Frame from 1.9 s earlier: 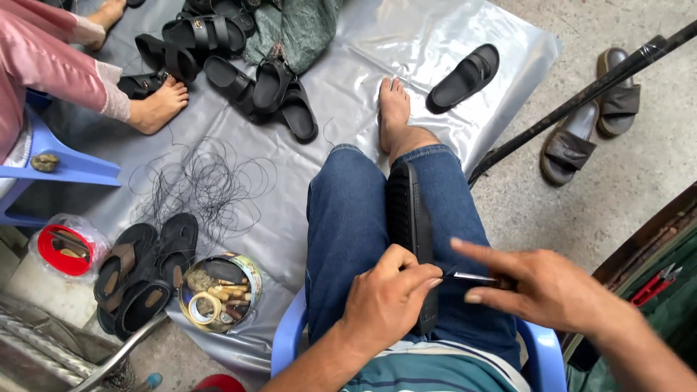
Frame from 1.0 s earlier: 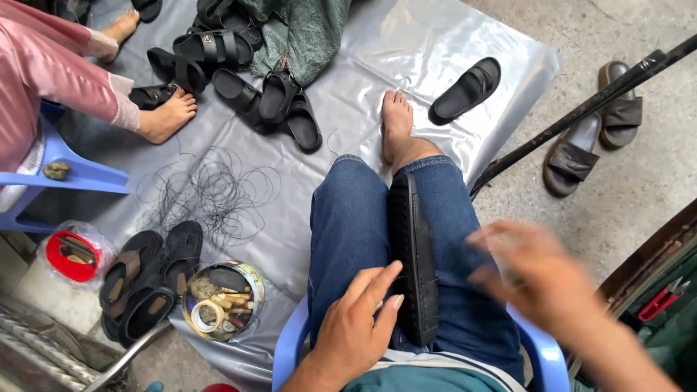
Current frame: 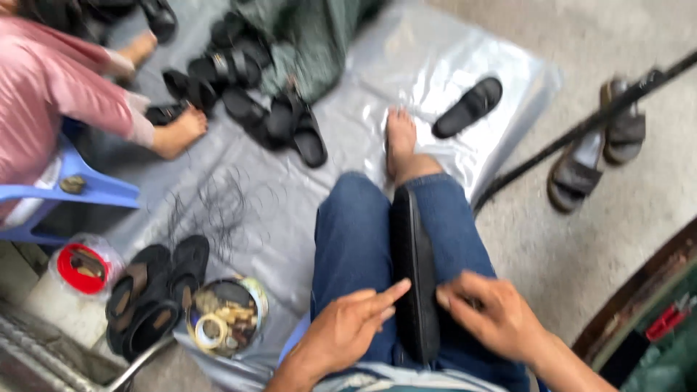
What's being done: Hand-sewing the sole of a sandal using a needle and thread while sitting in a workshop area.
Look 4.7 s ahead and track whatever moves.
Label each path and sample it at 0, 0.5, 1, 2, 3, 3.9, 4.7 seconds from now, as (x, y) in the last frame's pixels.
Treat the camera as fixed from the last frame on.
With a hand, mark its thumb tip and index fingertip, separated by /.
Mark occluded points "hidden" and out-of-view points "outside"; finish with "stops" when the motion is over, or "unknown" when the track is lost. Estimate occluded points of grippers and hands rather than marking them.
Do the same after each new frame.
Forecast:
sewing awl: (466, 298) (433, 284) (429, 280) hidden (425, 276) hidden (472, 288)
white bobbin of black thread: (364, 303) (344, 268) (387, 324) hidden hidden hidden (399, 299)
left hand: (386, 311)/(405, 281) (399, 307)/(390, 280) (420, 313)/(407, 285) (417, 307)/(407, 285) (419, 310)/(416, 290) (401, 297)/(417, 275) (431, 291)/(432, 284)
right hand: (444, 299)/(442, 299) (465, 298)/(428, 280) (461, 292)/(425, 275) (448, 300)/(424, 272) (443, 288)/(428, 278) (451, 294)/(426, 275) (456, 291)/(454, 293)

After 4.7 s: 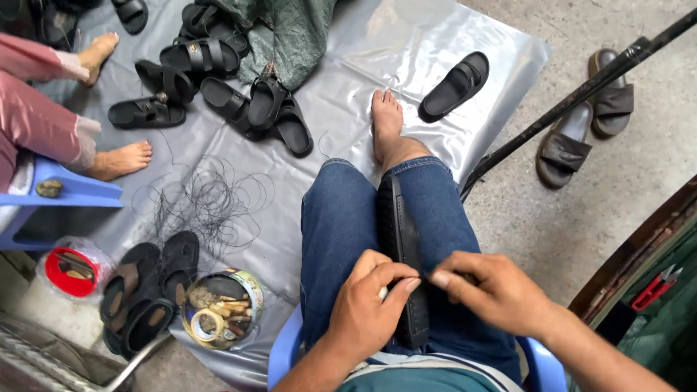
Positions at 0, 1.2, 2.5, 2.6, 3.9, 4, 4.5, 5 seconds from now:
sewing awl: (455, 278) (442, 260) (415, 265) (415, 266) hidden hidden (393, 270) (408, 265)
white bobbin of black thread: (382, 293) (373, 340) (373, 303) (373, 304) hidden hidden hidden (335, 303)
left hand: (414, 283)/(415, 276) (398, 356)/(400, 312) (407, 303)/(392, 270) (407, 303)/(393, 270) (401, 302)/(394, 277) (396, 306)/(386, 280) (399, 305)/(387, 280) (358, 304)/(366, 302)
right hand: (439, 282)/(438, 283) (420, 260)/(418, 254) (445, 275)/(407, 259) (445, 276)/(408, 259) (437, 281)/(410, 261) (431, 280)/(404, 265) (415, 277)/(400, 269) (435, 282)/(413, 264)

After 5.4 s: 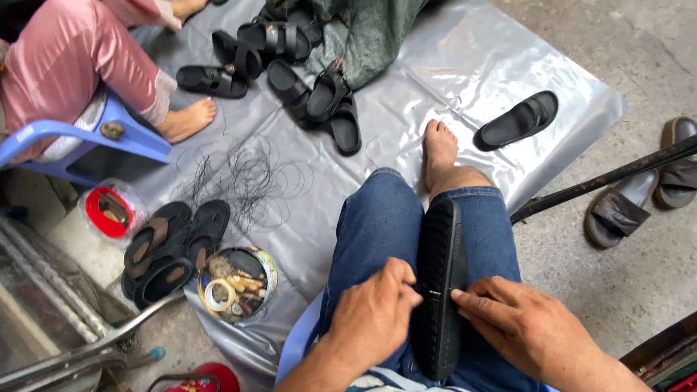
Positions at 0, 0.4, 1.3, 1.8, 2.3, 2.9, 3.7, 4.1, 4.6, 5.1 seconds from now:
sewing awl: (449, 294) (461, 301) (490, 316) outside (469, 300) (497, 319) (464, 295) (461, 292) (456, 291) (451, 290)
white bobbin of black thread: hidden hidden (412, 302) (409, 305) (377, 293) (394, 306) (414, 322) (413, 325) hidden hidden
left hand: (414, 298)/(410, 284) (420, 308)/(461, 281) (450, 327)/(450, 321) (442, 348)/(450, 339) (419, 337)/(431, 331) (413, 313)/(439, 285) (450, 324)/(439, 295) (446, 318)/(439, 295) (445, 318)/(446, 300) (448, 318)/(445, 297)
right hand: (468, 317)/(452, 291) (494, 330)/(460, 288) (477, 319)/(483, 317) (696, 245)/outside (463, 303)/(457, 293) (476, 310)/(469, 301) (494, 312)/(460, 288) (492, 312)/(457, 285) (483, 309)/(461, 289) (469, 301)/(463, 292)

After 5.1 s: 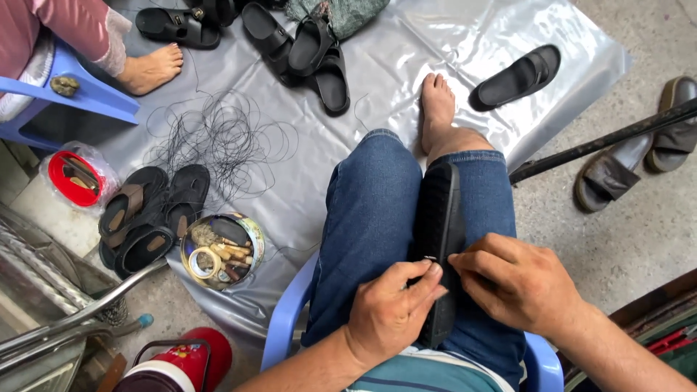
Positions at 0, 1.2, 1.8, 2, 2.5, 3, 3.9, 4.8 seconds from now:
black sandal with ribbed sole: (439, 254) (437, 256) (438, 261) (439, 258) (440, 264) (444, 266) (439, 272) (441, 264)
sewing awl: (444, 260) hidden hidden (486, 277) (477, 282) (496, 283) (501, 279) (457, 260)
white bobbin of black thread: hidden hidden hidden hidden (406, 280) (392, 284) hidden (402, 294)
left hand: (441, 289)/(439, 269) (418, 277)/(434, 261) (462, 294)/(463, 267) (456, 279)/(457, 275) (443, 310)/(440, 307) (408, 284)/(420, 249) (404, 288)/(425, 259) (440, 287)/(433, 260)
right hand: (463, 271)/(456, 263) (469, 283)/(450, 255) (519, 303)/(483, 251) (474, 293)/(464, 256) (458, 297)/(479, 302) (480, 287)/(479, 260) (471, 272)/(472, 274) (492, 282)/(454, 252)

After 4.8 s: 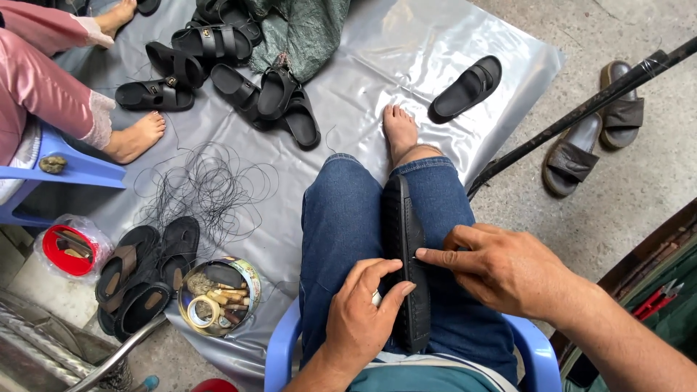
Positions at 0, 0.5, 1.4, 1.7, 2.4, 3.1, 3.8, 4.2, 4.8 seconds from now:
sewing awl: (421, 258) (418, 256) (413, 251) (410, 256) (433, 269) (456, 282) (439, 248) (451, 245) (428, 251)
white bobbin of black thread: (376, 297) (360, 295) (330, 290) hidden hidden (376, 273) (369, 293) (337, 267) (302, 240)
left hand: (409, 284)/(398, 261) (404, 283)/(401, 265) (358, 294)/(363, 293) (382, 265)/(381, 254) (426, 274)/(423, 253) (406, 292)/(413, 284) (370, 359)/(385, 368) (386, 286)/(400, 249) (364, 263)/(358, 243)
right hand: (455, 272)/(416, 251) (444, 270)/(414, 251) (440, 268)/(419, 252) (437, 272)/(415, 251) (491, 279)/(451, 241) (463, 270)/(459, 271) (420, 249)/(414, 240) (425, 243)/(424, 238) (457, 265)/(422, 246)

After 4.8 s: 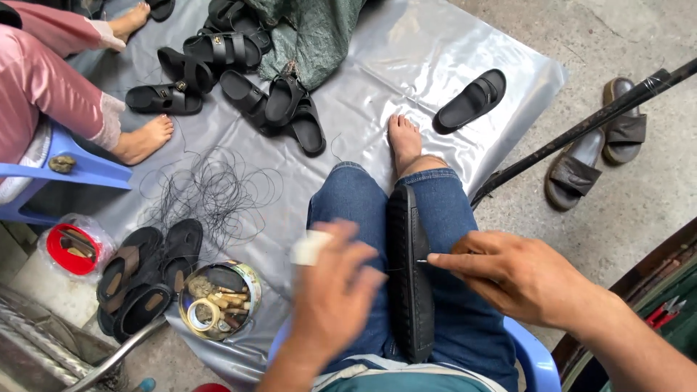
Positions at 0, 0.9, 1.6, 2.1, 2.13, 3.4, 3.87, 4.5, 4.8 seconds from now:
black sandal with ribbed sole: (411, 273) (411, 272) (403, 263) (397, 284) (396, 285) (410, 266) (409, 273) (409, 279) (409, 284)
sewing awl: (433, 262) hidden (418, 255) (405, 273) (403, 272) hidden (517, 243) (481, 264) (464, 273)
white bobbin of black thread: (309, 247) (383, 305) (376, 316) (370, 326) (371, 323) (383, 278) (373, 280) (362, 337) (303, 305)
left hand: (370, 273)/(364, 252) (414, 287)/(403, 266) (418, 283)/(410, 265) (388, 306)/(393, 305) (397, 305)/(402, 304) (419, 276)/(420, 277) (405, 307)/(411, 300) (363, 356)/(392, 318) (395, 300)/(401, 262)
right hand: (462, 278)/(427, 258) (454, 279)/(422, 253) (434, 263)/(427, 254) (428, 287)/(411, 270) (424, 288)/(409, 271) (434, 283)/(446, 291) (494, 255)/(491, 251) (429, 266)/(423, 261) (438, 273)/(432, 267)

